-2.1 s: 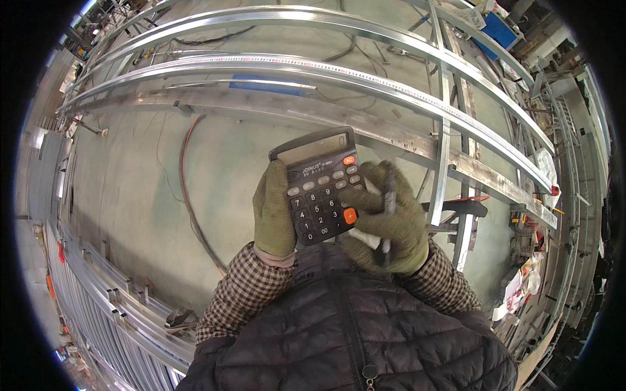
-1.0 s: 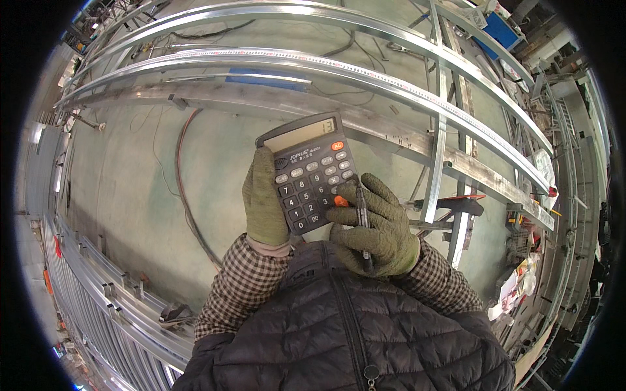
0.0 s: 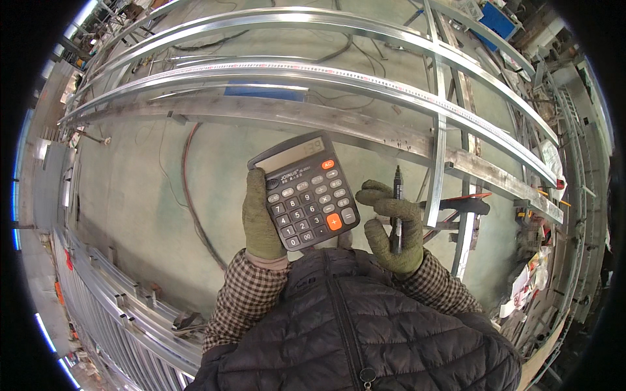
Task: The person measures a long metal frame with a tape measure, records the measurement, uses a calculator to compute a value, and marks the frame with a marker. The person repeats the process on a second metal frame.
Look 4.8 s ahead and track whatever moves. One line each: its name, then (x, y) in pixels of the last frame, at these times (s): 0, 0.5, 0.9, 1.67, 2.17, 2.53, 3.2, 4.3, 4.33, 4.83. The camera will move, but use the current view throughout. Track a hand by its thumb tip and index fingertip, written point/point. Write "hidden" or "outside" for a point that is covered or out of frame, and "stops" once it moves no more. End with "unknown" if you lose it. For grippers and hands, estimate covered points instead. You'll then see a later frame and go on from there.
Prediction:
black calculator with orange keys: (304, 192) (304, 200) (247, 203) (131, 202) (98, 199) (81, 197) (63, 185) (56, 162) (56, 161) (55, 152)
black marker pen: (397, 209) (387, 209) (331, 209) hidden hidden hidden (75, 184) hidden hidden hidden
left hand: (254, 170)/(289, 161) (258, 179)/(293, 172) (214, 195)/(242, 179) (111, 212)/(121, 192) (85, 215)/(91, 199) (72, 211)/(77, 198) (58, 194)/(60, 186) (53, 167)/(56, 161) (52, 167)/(56, 161) (51, 156)/(55, 151)
right hand: (364, 227)/(376, 206) (359, 228)/(366, 206) (313, 220)/(308, 197) (170, 216)/(179, 207) (129, 214)/(130, 216) (93, 205)/(95, 212) (72, 183)/(81, 180) (63, 169)/(67, 169) (62, 168)/(67, 170) (60, 161)/(61, 164)

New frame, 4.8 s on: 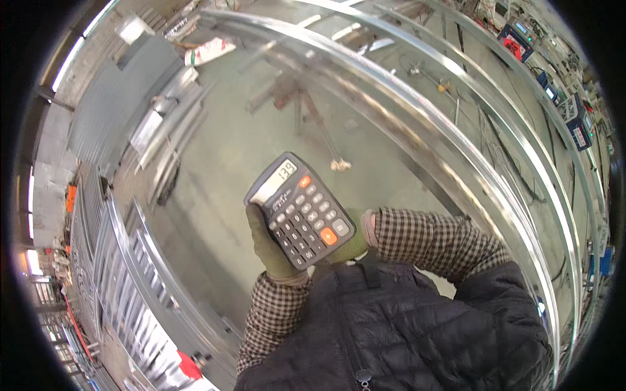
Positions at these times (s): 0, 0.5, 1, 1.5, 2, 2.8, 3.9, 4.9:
black calculator with orange keys: (298, 211) (198, 108) (174, 107) (167, 69) (174, 44) (198, 14) stops
black marker pen: hidden (247, 129) (210, 63) (207, 44) (205, 21) (207, 17) stops
left hand: (248, 206)/(278, 185) (171, 109)/(191, 96) (157, 105)/(173, 102) (155, 67)/(169, 65) (165, 42)/(177, 41) (193, 8)/(201, 10) stops
right hand: (306, 258)/(291, 252) (243, 139)/(254, 142) (201, 67)/(202, 69) (198, 46)/(201, 48) (200, 23)/(202, 22) (206, 16)/(210, 16) stops

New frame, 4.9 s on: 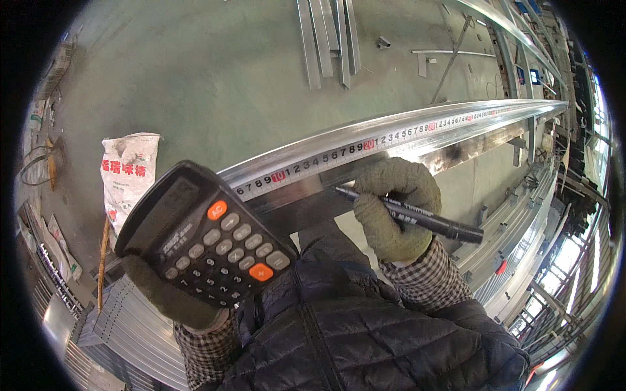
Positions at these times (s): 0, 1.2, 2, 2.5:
black calculator with orange keys: (205, 238) (365, 285) (396, 278) (397, 281)
black marker pen: (409, 213) (430, 335) (439, 321) (448, 324)
left hand: (125, 258)/(155, 205) (227, 294)/(383, 202) (274, 302)/(405, 183) (294, 313)/(394, 198)
right hand: (351, 196)/(362, 182) (384, 341)/(395, 348) (393, 324)/(407, 329) (395, 327)/(417, 331)

